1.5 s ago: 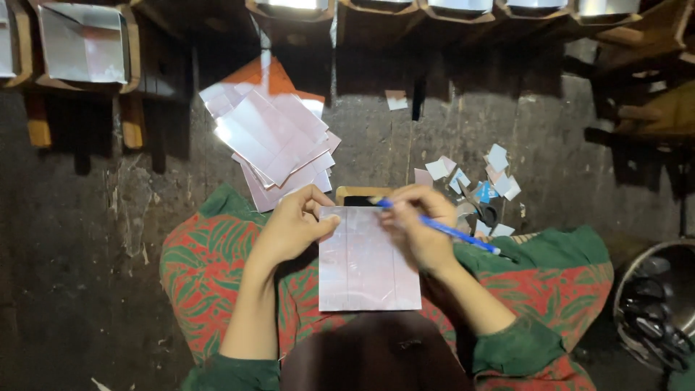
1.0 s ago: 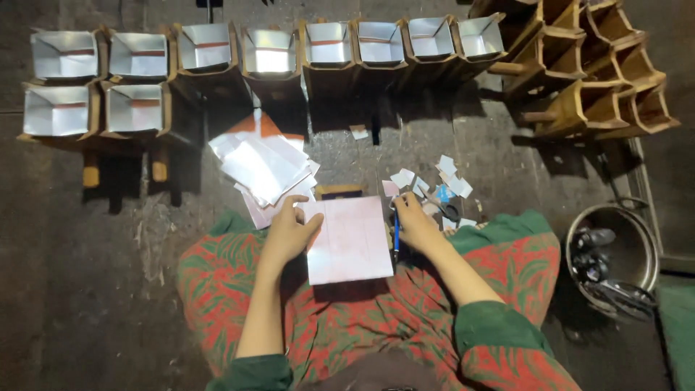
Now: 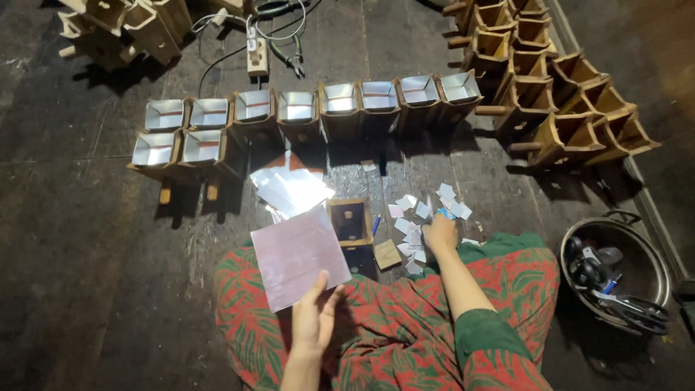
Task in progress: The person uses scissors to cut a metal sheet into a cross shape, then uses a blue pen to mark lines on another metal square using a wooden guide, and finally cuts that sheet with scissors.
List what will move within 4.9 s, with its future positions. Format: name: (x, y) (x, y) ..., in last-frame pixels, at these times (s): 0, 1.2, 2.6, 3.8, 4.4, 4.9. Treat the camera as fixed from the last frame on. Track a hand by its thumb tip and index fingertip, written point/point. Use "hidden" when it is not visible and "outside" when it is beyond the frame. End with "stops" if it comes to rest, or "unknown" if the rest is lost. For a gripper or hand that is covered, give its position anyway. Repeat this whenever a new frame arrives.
square metal sheet: (301, 257) (337, 257) (351, 271) (367, 260) (372, 261) (377, 260)
black-handled scissors: (432, 217) (401, 330) (408, 328) (411, 345) (404, 347) (404, 348)
left hand: (325, 277)/(318, 270) (369, 297)/(377, 313) (382, 330)/(387, 317) (366, 304)/(363, 289) (368, 303)/(360, 306) (369, 300)/(346, 323)
right hand: (430, 228)/(434, 224) (400, 351)/(390, 323) (409, 356)/(399, 324) (413, 370)/(394, 344) (407, 371)/(389, 346) (404, 371)/(387, 346)

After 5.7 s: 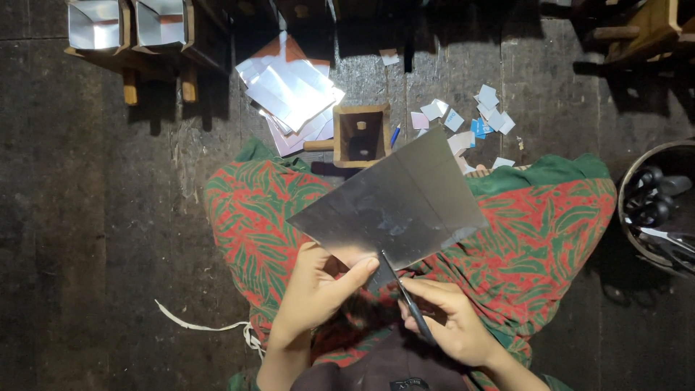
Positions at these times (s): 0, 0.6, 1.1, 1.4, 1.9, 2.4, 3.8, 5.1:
square metal sheet: (391, 206) (365, 179) (358, 172) (362, 179) (344, 192) (337, 190) (356, 202) (386, 184)
black-handled scissors: (405, 295) (444, 289) (477, 231) (441, 269) (415, 278) (417, 284) (417, 280) (411, 289)
left hand: (377, 259)/(364, 280) (367, 238)/(361, 236) (362, 221)/(376, 225) (347, 219)/(348, 230) (380, 238)/(382, 219) (374, 234)/(378, 232) (391, 254)/(396, 252) (376, 241)/(379, 248)
right hand: (406, 314)/(393, 283) (431, 303)/(427, 272) (463, 231)/(481, 206) (437, 276)/(426, 246) (410, 299)/(399, 261) (421, 309)/(400, 277) (408, 300)/(395, 267) (410, 311)/(392, 286)

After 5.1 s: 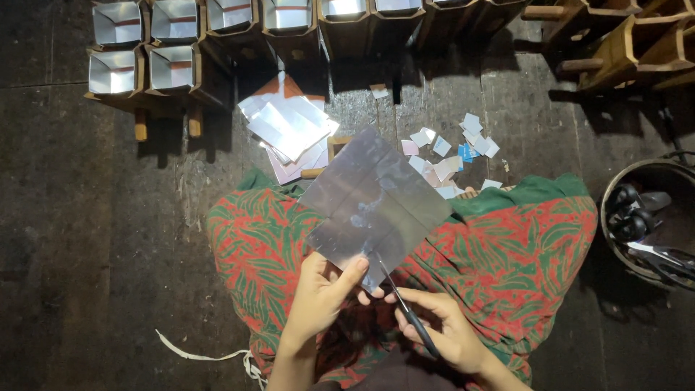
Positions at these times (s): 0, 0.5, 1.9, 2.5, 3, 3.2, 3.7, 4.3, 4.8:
square metal sheet: (375, 206) (383, 208) (351, 190) (353, 212) (356, 214) (356, 215) (353, 216) (357, 224) (351, 210)
black-handled scissors: (403, 305) (406, 306) (457, 274) (409, 295) (411, 302) (409, 302) (407, 303) (405, 299) (410, 310)
left hand: (367, 259)/(370, 266) (373, 264)/(361, 296) (351, 236)/(374, 245) (366, 272)/(370, 256) (372, 261)/(375, 264) (372, 262)/(376, 266) (370, 263)/(372, 270) (373, 272)/(376, 274) (348, 251)/(333, 251)
right hand: (402, 327)/(385, 303) (404, 329)/(392, 297) (452, 291)/(437, 265) (406, 314)/(394, 283) (414, 326)/(393, 297) (415, 326)/(392, 299) (407, 324)/(389, 295) (402, 318)/(388, 283) (414, 336)/(392, 301)

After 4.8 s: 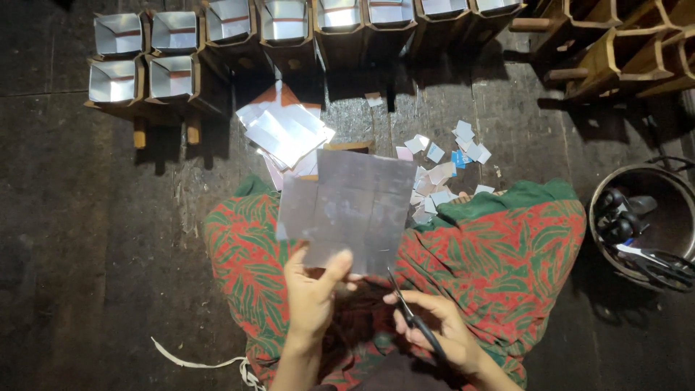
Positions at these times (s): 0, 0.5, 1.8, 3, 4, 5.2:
square metal sheet: (347, 212) (361, 217) (368, 221) (376, 211) (337, 211) (327, 228)
black-handled scissors: (406, 310) (397, 307) (390, 310) (398, 314) (404, 296) (389, 303)
left hand: (345, 252)/(330, 253) (341, 257)/(337, 257) (350, 265)/(322, 281) (356, 252)/(342, 268) (322, 243)/(334, 232) (356, 258)/(359, 255)
right hand: (410, 335)/(388, 301) (394, 324)/(380, 298) (389, 328)/(371, 307) (391, 332)/(375, 300) (398, 313)/(387, 286) (385, 325)/(373, 299)

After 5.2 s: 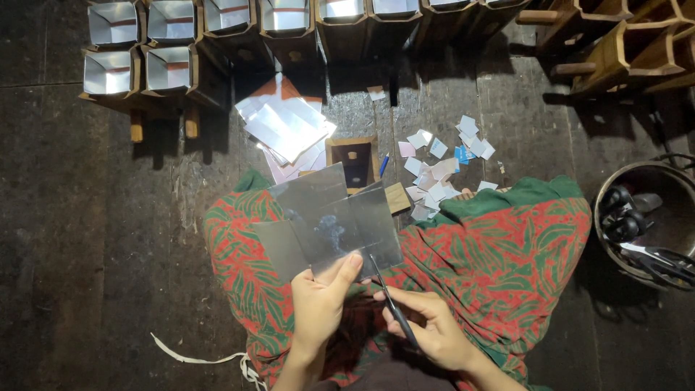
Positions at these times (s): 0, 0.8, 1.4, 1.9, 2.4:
square metal sheet: (328, 227) (326, 224) (360, 214) (372, 217) (371, 217)
left hand: (357, 258)/(360, 254) (357, 262)/(357, 261) (352, 257)/(335, 226) (362, 262)/(353, 246) (361, 263)/(349, 258)
right hand: (387, 325)/(375, 298) (406, 334)/(384, 304) (404, 333)/(385, 308) (398, 334)/(384, 310) (397, 331)/(381, 304)

